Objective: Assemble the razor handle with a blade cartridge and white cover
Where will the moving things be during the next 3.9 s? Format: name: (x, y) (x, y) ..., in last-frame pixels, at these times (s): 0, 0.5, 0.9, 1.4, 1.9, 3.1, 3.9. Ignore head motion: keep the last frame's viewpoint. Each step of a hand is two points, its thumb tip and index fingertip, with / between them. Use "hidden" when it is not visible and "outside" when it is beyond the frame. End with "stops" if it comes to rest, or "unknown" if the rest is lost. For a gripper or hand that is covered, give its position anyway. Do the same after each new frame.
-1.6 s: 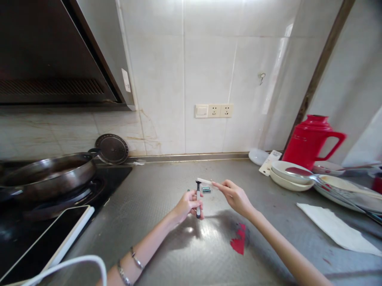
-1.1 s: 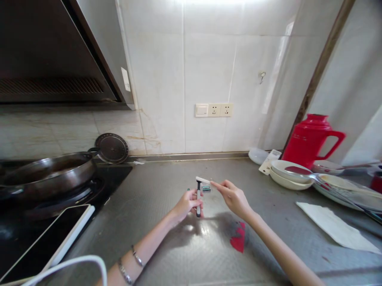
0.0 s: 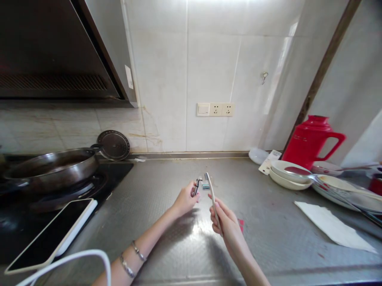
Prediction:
white toothbrush: (213, 201) (211, 201) (211, 202) (210, 199) (204, 202) stops
right hand: (214, 203)/(209, 197) (212, 205)/(212, 193) (210, 208)/(212, 195) (210, 207)/(212, 194) (207, 207)/(208, 195) stops

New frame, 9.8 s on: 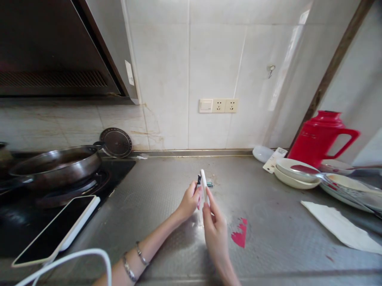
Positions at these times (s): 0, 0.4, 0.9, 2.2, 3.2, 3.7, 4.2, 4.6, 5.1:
black and silver razor handle: (199, 186) (198, 186) (198, 186) (193, 185) (192, 185) (189, 184) stops
white toothbrush: (205, 195) (207, 196) (207, 195) (202, 194) (214, 189) (212, 170) (210, 177) stops
left hand: (202, 186)/(201, 191) (202, 186)/(201, 191) (202, 186)/(201, 191) (197, 182)/(196, 189) (196, 181)/(195, 186) (194, 180)/(193, 181) (195, 181)/(196, 183) stops
right hand: (204, 206)/(207, 190) (206, 209)/(209, 192) (206, 208)/(209, 191) (202, 205)/(202, 189) (213, 201)/(214, 185) (216, 174)/(210, 172) (214, 180)/(208, 174) stops

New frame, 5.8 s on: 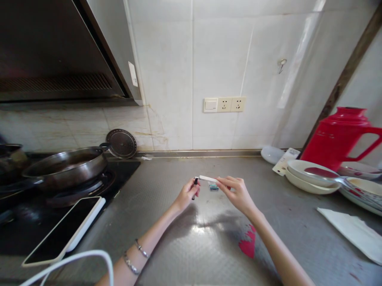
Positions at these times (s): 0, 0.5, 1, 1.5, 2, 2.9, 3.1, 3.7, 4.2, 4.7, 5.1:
black and silver razor handle: (195, 188) (195, 192) (196, 194) (198, 197) (199, 198) (200, 196) (197, 192) stops
white toothbrush: (215, 181) (211, 172) (209, 177) (213, 178) (211, 180) (216, 175) (218, 172) (211, 197) (212, 200) (203, 203) (202, 208)
right hand: (218, 183)/(214, 180) (213, 174)/(209, 172) (211, 178)/(207, 177) (213, 179)/(209, 178) (213, 181)/(209, 179) (218, 178)/(214, 175) (219, 175)/(216, 172) (208, 186)/(206, 192) (208, 192)/(208, 201) (203, 195)/(203, 204) (202, 196)/(201, 205)

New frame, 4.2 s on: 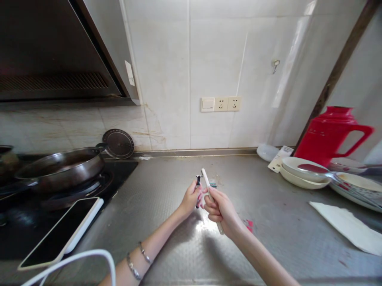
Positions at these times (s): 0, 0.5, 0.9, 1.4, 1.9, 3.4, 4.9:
black and silver razor handle: (198, 191) (196, 189) (195, 189) (191, 184) (186, 180) (190, 186) (191, 186)
white toothbrush: (211, 196) (202, 200) (199, 205) (202, 205) (220, 181) (205, 200) (205, 200)
left hand: (203, 185)/(201, 188) (203, 186)/(201, 188) (202, 186)/(200, 188) (197, 180)/(195, 184) (191, 175)/(189, 177) (196, 180)/(193, 183) (197, 181)/(194, 184)
right hand: (207, 189)/(207, 198) (201, 192)/(202, 202) (200, 194)/(199, 202) (202, 195)/(199, 199) (218, 174)/(216, 176) (207, 185)/(206, 187) (213, 180)/(211, 181)

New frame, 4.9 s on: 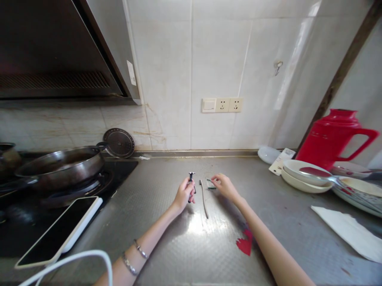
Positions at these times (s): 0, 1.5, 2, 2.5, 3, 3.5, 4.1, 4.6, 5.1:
black and silver razor handle: (190, 187) (188, 184) (200, 189) (201, 191) stops
razor blade cartridge: (211, 180) (200, 177) (203, 173) (201, 175) stops
left hand: (196, 182)/(194, 185) (191, 178)/(194, 181) (203, 189)/(203, 188) (207, 193)/(204, 192) stops
right hand: (213, 181)/(211, 182) (204, 180)/(202, 181) (207, 176)/(205, 177) (206, 177)/(203, 179) stops

